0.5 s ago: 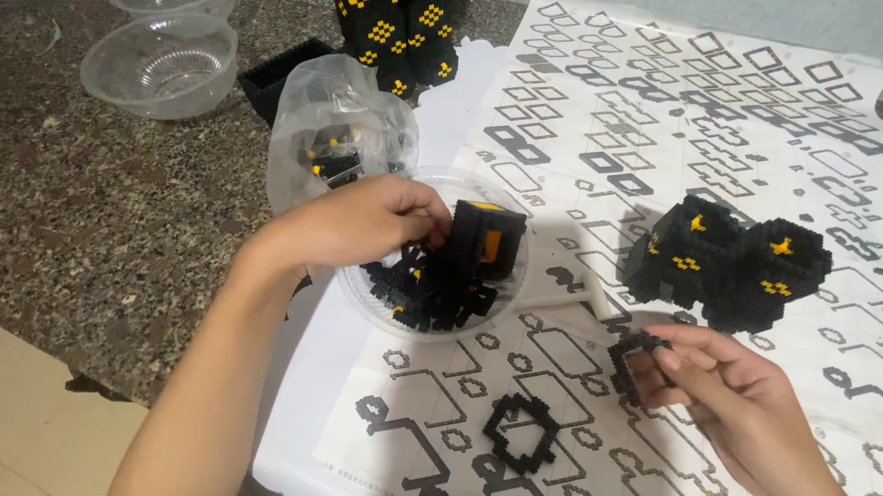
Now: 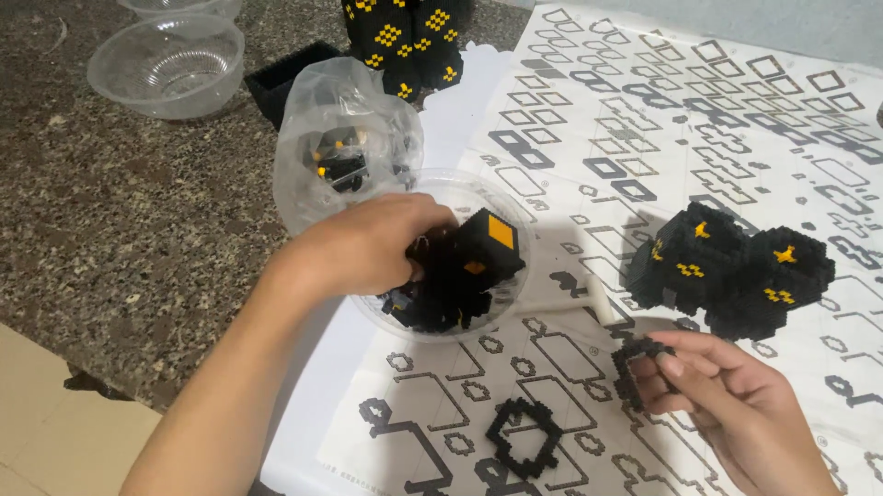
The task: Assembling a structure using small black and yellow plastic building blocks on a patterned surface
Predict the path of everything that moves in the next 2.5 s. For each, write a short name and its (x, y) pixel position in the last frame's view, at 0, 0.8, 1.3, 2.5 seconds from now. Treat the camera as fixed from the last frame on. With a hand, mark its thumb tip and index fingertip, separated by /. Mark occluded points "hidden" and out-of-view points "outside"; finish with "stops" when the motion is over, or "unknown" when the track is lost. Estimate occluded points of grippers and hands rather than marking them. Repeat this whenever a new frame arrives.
black block box with yellow panels: (484, 249) (469, 237) stops
left hand: (403, 266)/(444, 248) (397, 267)/(407, 259) (379, 212)/(423, 226) (353, 258)/(416, 256)

